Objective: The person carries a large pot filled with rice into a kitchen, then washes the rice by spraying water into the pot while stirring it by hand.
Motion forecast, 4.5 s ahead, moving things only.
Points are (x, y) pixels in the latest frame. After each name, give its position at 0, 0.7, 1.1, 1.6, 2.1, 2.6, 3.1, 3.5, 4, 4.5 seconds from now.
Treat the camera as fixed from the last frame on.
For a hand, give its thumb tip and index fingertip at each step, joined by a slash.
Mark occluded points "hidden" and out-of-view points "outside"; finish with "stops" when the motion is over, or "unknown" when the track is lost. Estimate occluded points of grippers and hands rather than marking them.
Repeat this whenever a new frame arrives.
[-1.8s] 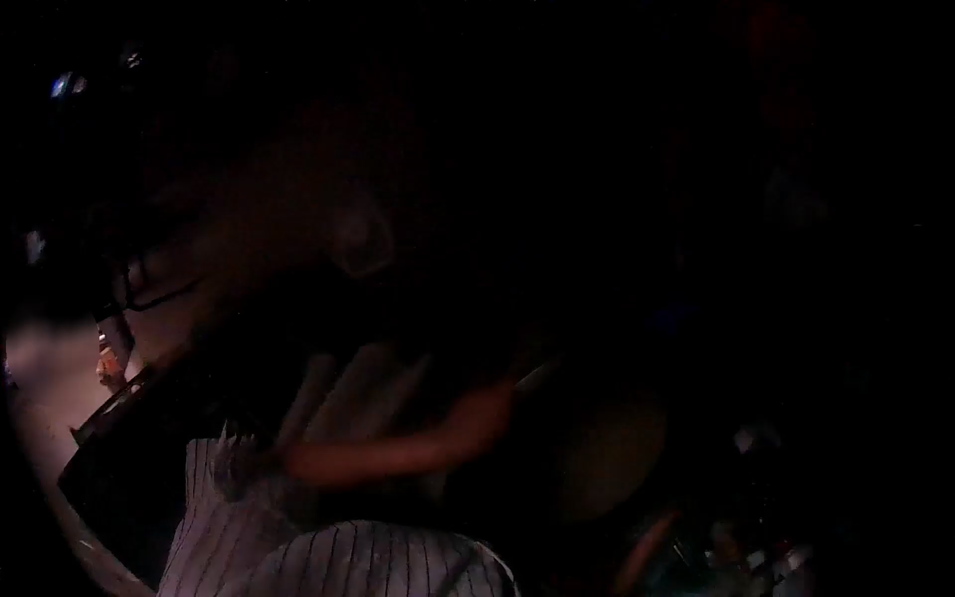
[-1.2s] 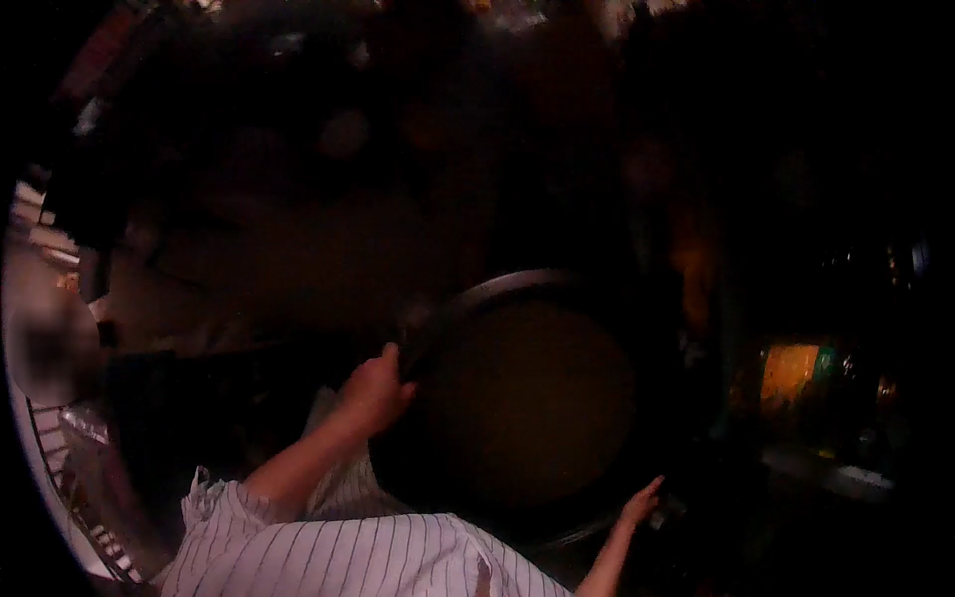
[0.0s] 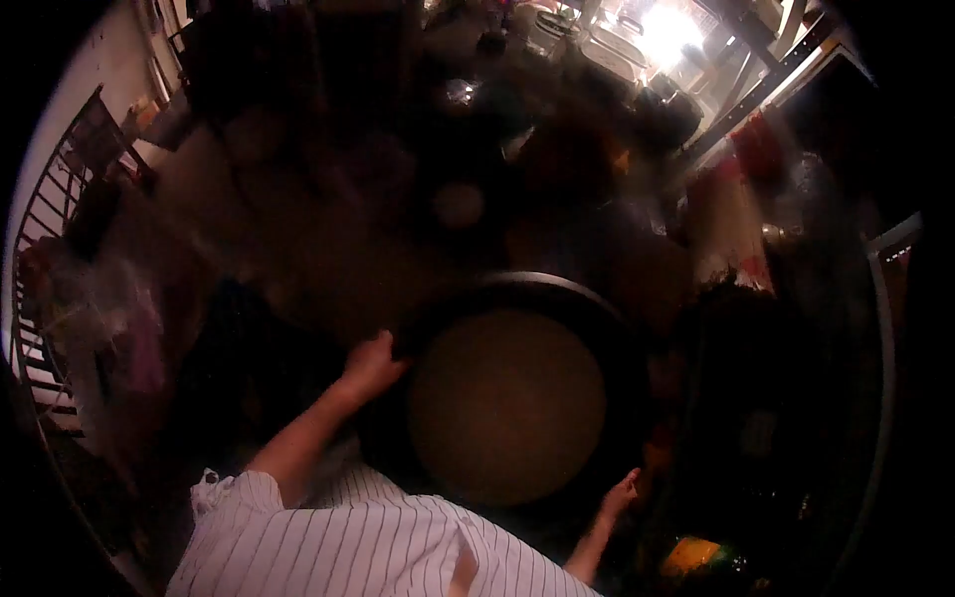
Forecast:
large black pot of rice: (506, 403) (501, 314) (482, 223) (401, 150) (337, 148) (240, 110) (185, 100) (149, 108) (142, 76) (139, 50)
left hand: (406, 361)/(389, 342) (424, 227)/(415, 222) (391, 171)/(387, 172) (304, 154)/(287, 165) (245, 199)/(228, 208) (174, 168)/(166, 186) (129, 165)/(122, 181) (105, 159)/(101, 170) (106, 111)/(103, 117) (110, 82)/(107, 88)
right hand: (629, 468)/(631, 467) (631, 422)/(643, 408) (624, 267)/(630, 269) (486, 121)/(491, 138) (397, 90)/(408, 102) (297, 58)/(308, 65) (232, 50)/(239, 56) (189, 65)/(196, 71) (185, 46)/(189, 50) (170, 23)/(174, 26)

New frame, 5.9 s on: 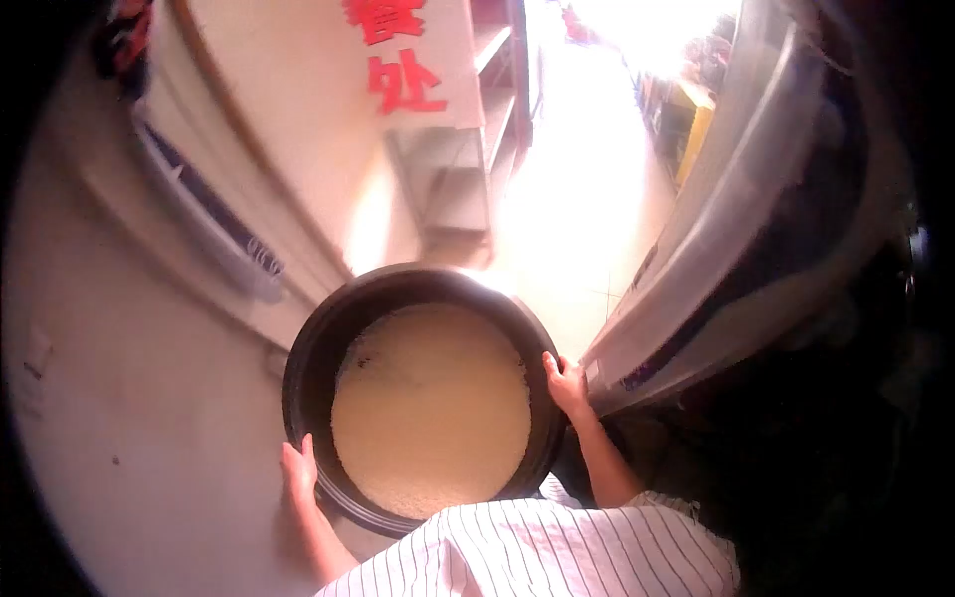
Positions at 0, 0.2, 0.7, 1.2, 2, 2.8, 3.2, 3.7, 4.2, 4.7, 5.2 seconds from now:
large black pot of rice: (428, 401) (444, 312) (571, 195) (610, 154) (613, 91) (605, 60) (596, 48) (593, 43) (584, 36) (584, 31) (591, 28)
left hand: (311, 441)/(299, 450) (325, 330)/(311, 343) (484, 163)/(465, 167) (549, 130)/(535, 131) (574, 80)/(565, 81) (578, 55)/(571, 56) (571, 46)/(566, 46) (570, 41)/(566, 42) (564, 34)/(560, 35) (565, 30)/(561, 31) (573, 26)/(570, 27)
right hand: (544, 357)/(550, 364) (559, 267)/(566, 284) (655, 233)/(651, 251) (675, 177)/(674, 190) (653, 103)/(655, 111) (635, 67)/(637, 72) (621, 51)/(623, 55) (614, 44)/(615, 47) (602, 38)/(603, 41) (600, 30)/(601, 33) (604, 27)/(605, 29)

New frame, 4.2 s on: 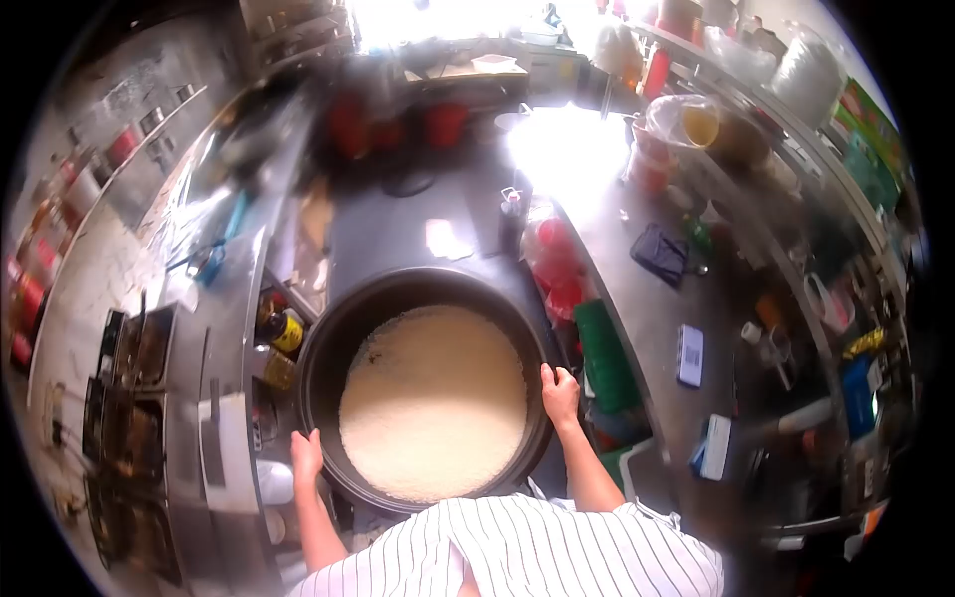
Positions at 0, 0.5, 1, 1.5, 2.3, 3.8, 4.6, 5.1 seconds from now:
large black pot of rice: (428, 394) (409, 198) (428, 109) (470, 64) (559, 60) (641, 46) stops
left hand: (317, 431)/(304, 436) (321, 237)/(310, 247) (360, 127)/(352, 133) (418, 71)/(410, 75) (535, 45)/(529, 45) (614, 37)/(610, 38) (610, 29)/(605, 25) (620, 31)/(616, 25)
right hand: (547, 363)/(553, 380) (483, 165)/(490, 180) (481, 94)/(485, 103) (512, 55)/(513, 62) (592, 75)/(589, 82) (669, 53)/(668, 58) (657, 44)/(659, 49) (631, 36)/(628, 35)

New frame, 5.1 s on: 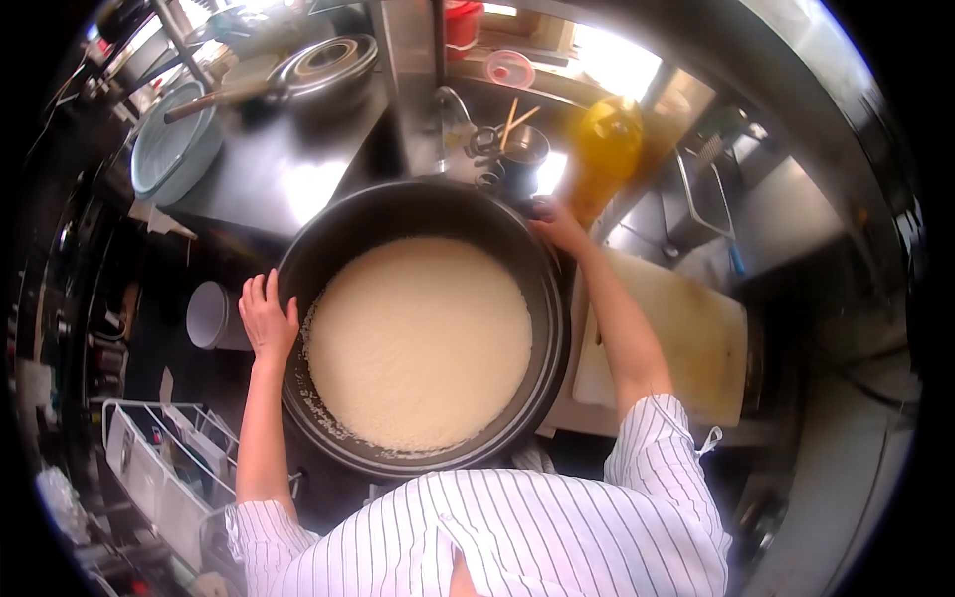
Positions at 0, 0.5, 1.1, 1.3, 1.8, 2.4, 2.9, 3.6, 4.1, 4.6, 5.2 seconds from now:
large black pot of rice: (422, 333) (404, 320) stops
chrome spray nozzle with coiled hose: (489, 170) (514, 169) (423, 233) (423, 225) (440, 256) (427, 269) (417, 216) (426, 221) (428, 221) (437, 224) (443, 224)
left hand: (292, 298)/(275, 270) (388, 328)/(359, 305) (435, 259)/(409, 236) (442, 236)/(415, 216) (451, 268)/(427, 246) (442, 278)/(420, 257) (425, 236)/(401, 214) (343, 281)/(304, 277) (505, 348)/(501, 312) (419, 274)/(411, 243) (467, 350)/(478, 323)
right hand: (532, 222)/(536, 201) (517, 161)/(509, 163) (424, 187)/(417, 188) (430, 183)/(420, 182) (446, 136)/(448, 143) (420, 141)/(420, 146) (442, 207)/(444, 210) (404, 233)/(417, 209) (407, 236)/(424, 214) (420, 235)/(443, 215) (424, 227)/(450, 208)

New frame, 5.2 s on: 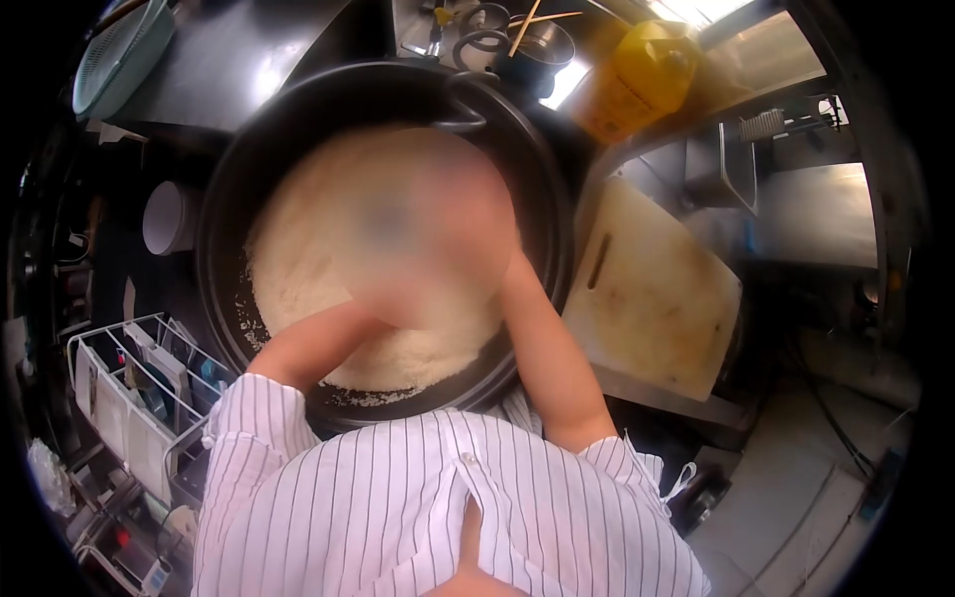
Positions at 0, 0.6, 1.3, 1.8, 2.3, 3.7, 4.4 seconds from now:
chrome spray nozzle with coiled hose: (442, 179) (450, 180) (447, 192) (442, 195) (435, 194) (466, 171) (470, 176)
left hand: (446, 290)/(461, 263) (372, 219)/(376, 190) (391, 210)/(392, 177) (458, 315)/(472, 292) (405, 198)/(406, 192) (471, 214)/(477, 197) (398, 175)/(396, 147)
right hand: (424, 190)/(454, 167) (432, 191)/(461, 171) (432, 198)/(462, 176) (428, 203)/(456, 179) (420, 206)/(444, 182) (449, 179)/(475, 160) (453, 179)/(479, 162)

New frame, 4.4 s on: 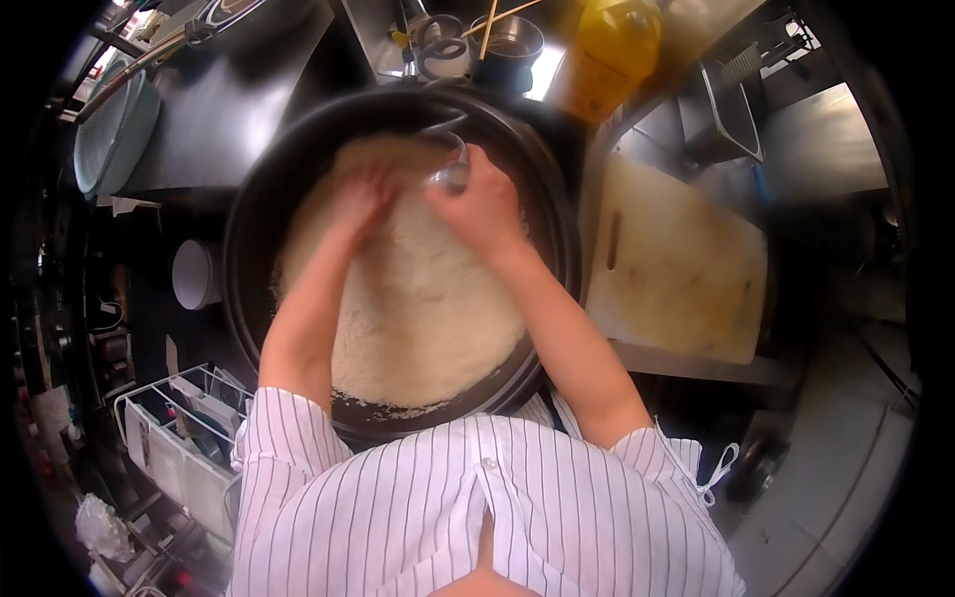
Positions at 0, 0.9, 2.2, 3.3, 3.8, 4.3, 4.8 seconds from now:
left hand: (393, 192)/(385, 166) (438, 214)/(429, 185) (491, 354)/(514, 321) (481, 255)/(490, 232) (382, 249)/(367, 221) (484, 230)/(488, 210) (347, 235)/(325, 210)

